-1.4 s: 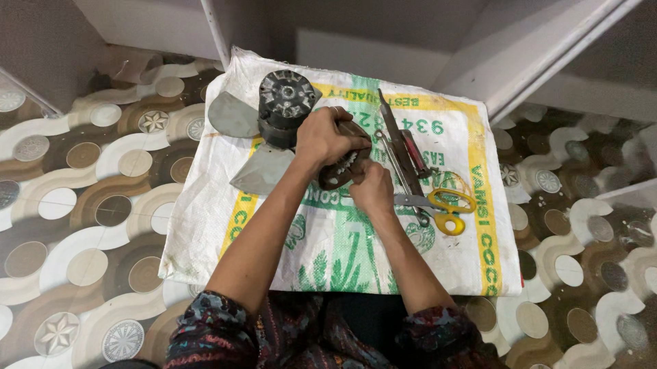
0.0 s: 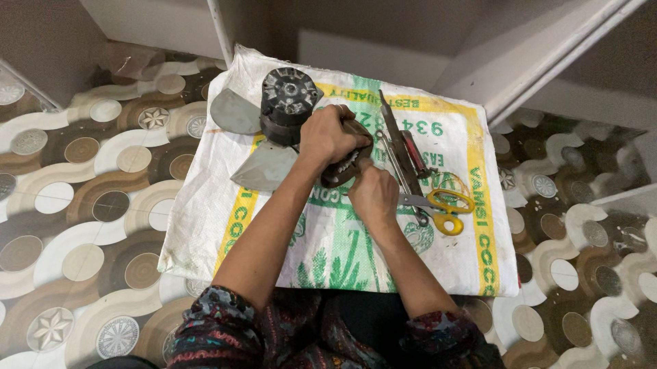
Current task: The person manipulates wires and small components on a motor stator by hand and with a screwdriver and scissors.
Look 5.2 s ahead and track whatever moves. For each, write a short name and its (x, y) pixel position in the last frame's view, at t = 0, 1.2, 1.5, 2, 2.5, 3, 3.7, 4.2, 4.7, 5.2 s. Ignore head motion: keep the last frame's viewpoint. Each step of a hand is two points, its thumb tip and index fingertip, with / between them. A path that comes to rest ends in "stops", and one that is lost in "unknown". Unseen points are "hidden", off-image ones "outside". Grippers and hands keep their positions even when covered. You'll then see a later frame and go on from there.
left hand: (367, 143)/(350, 118) (368, 144)/(351, 118) (368, 144)/(352, 117) (369, 144)/(351, 119) (371, 145)/(355, 120) (370, 140)/(352, 120) (370, 140)/(354, 121) (371, 140)/(356, 125) (372, 140)/(356, 126) (381, 145)/(363, 127)

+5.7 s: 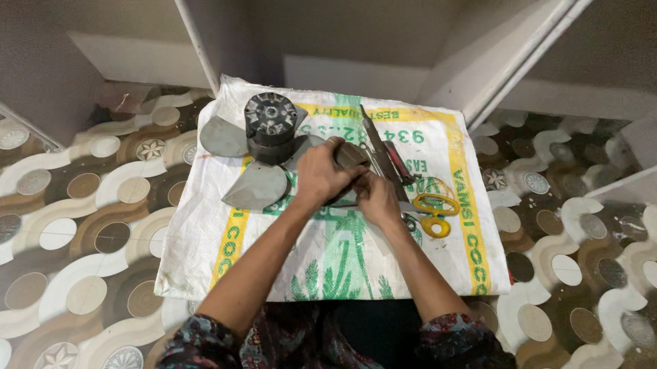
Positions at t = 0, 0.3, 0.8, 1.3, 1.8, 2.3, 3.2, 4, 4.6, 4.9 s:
rusty round motor stator: (344, 166) (335, 170) (333, 172) (335, 174) (333, 175) (334, 176) (319, 179) (327, 180) (326, 167) (325, 167)
small thin screwdriver: hidden (351, 187) (349, 184) (347, 184) (347, 183) (349, 186) (362, 178) hidden hidden hidden
left hand: (364, 167)/(343, 144) (358, 156)/(332, 145) (355, 155)/(330, 140) (355, 158)/(336, 141) (350, 157)/(335, 143) (357, 161)/(338, 149) (352, 175)/(332, 151) (354, 191)/(348, 153) (345, 151)/(326, 136) (321, 137)/(316, 137)
right hand: (362, 189)/(357, 184) (356, 192)/(356, 188) (353, 188)/(353, 187) (354, 189)/(352, 185) (355, 192)/(354, 180) (351, 195)/(359, 188) (362, 179)/(363, 170) (357, 190)/(359, 187) (343, 208)/(349, 193) (342, 209)/(348, 194)

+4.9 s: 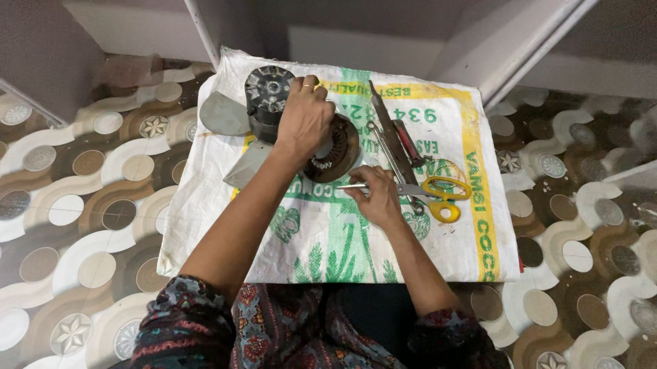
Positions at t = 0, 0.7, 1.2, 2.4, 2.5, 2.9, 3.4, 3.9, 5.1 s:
rusty round motor stator: (328, 147) (309, 145) stops
left hand: (324, 114)/(319, 114) (305, 113)/(299, 114) (323, 144)/(321, 124) (348, 179)/(352, 178) (350, 181)/(353, 180) (352, 183)/(355, 183) (352, 184)/(355, 186) (354, 184)/(353, 189) (354, 175)/(355, 171)
right hand: (346, 190)/(352, 175) (354, 189)/(352, 176) (347, 192)/(346, 179) (354, 180)/(353, 178) (356, 181)/(354, 178) (357, 183)/(355, 179) (356, 184)/(354, 181) (356, 184)/(354, 182) (358, 161)/(357, 167)

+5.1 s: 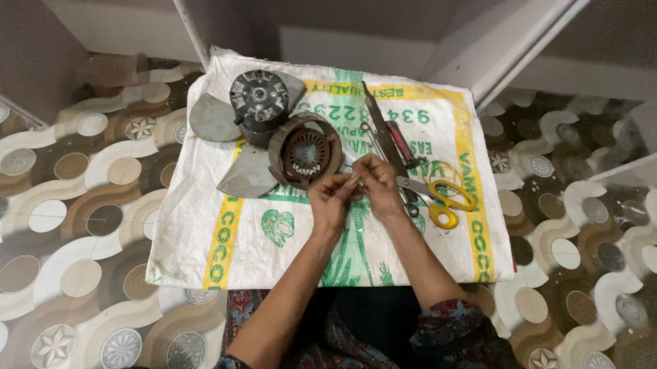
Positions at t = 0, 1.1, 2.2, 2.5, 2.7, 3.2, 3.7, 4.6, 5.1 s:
small translucent insulation piece: (354, 177) (351, 177) (353, 174) (353, 176) (355, 176) (348, 176) (346, 193) hidden hidden
left hand: (354, 180)/(355, 176) (350, 169)/(348, 168) (353, 169)/(346, 169) (354, 170)/(347, 171) (354, 170)/(347, 171) (344, 177)/(338, 167) (345, 222)/(340, 201) (336, 221)/(338, 191) (340, 219)/(340, 188)
right hand: (358, 166)/(357, 172) (361, 176)/(357, 174) (354, 180)/(353, 178) (354, 182)/(354, 177) (355, 182)/(352, 178) (353, 179)/(356, 180) (349, 192)/(355, 183) (362, 190)/(364, 186) (362, 189)/(358, 182)

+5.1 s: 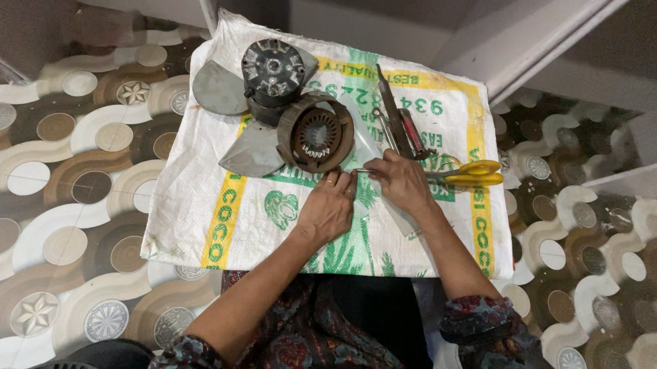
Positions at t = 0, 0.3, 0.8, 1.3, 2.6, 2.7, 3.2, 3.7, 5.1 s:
left hand: (348, 203)/(350, 172) (351, 206)/(351, 177) (352, 205)/(351, 178) (349, 203)/(346, 193) (355, 204)/(349, 188) (356, 200)/(348, 181) (359, 200)/(348, 183) (359, 203)/(348, 189) (355, 203)/(347, 154)
right hand: (373, 175)/(369, 167) (372, 173)/(370, 166) (373, 171)/(373, 169) (382, 171)/(368, 170) (379, 171)/(372, 168) (374, 169)/(371, 168) (373, 171)/(377, 171) (382, 172)/(377, 174) (388, 177)/(378, 179)

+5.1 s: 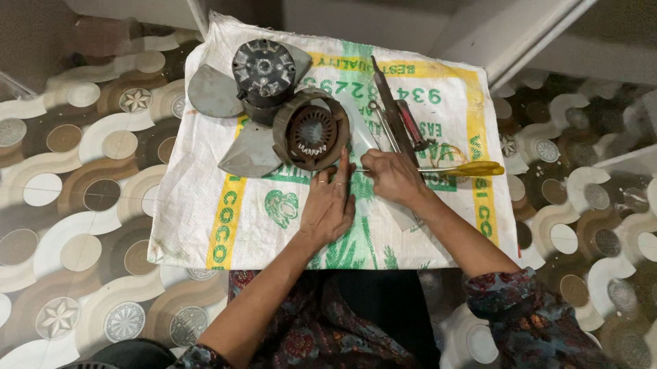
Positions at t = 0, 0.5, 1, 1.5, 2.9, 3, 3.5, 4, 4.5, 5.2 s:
left hand: (350, 198)/(338, 149) (349, 198)/(334, 149) (335, 196)/(325, 146) (334, 189)/(329, 155) (362, 163)/(359, 166) (361, 163)/(360, 166) (357, 162)/(353, 166) (349, 173)/(347, 170) (351, 167)/(355, 163) (350, 147)/(347, 147)
right hand: (384, 170)/(373, 173) (376, 170)/(374, 173) (380, 162)/(382, 163) (348, 172)/(352, 162) (365, 165)/(365, 162) (365, 166)/(364, 162) (365, 166)/(363, 163) (365, 165)/(363, 166) (359, 166)/(361, 157) (360, 159)/(353, 155)

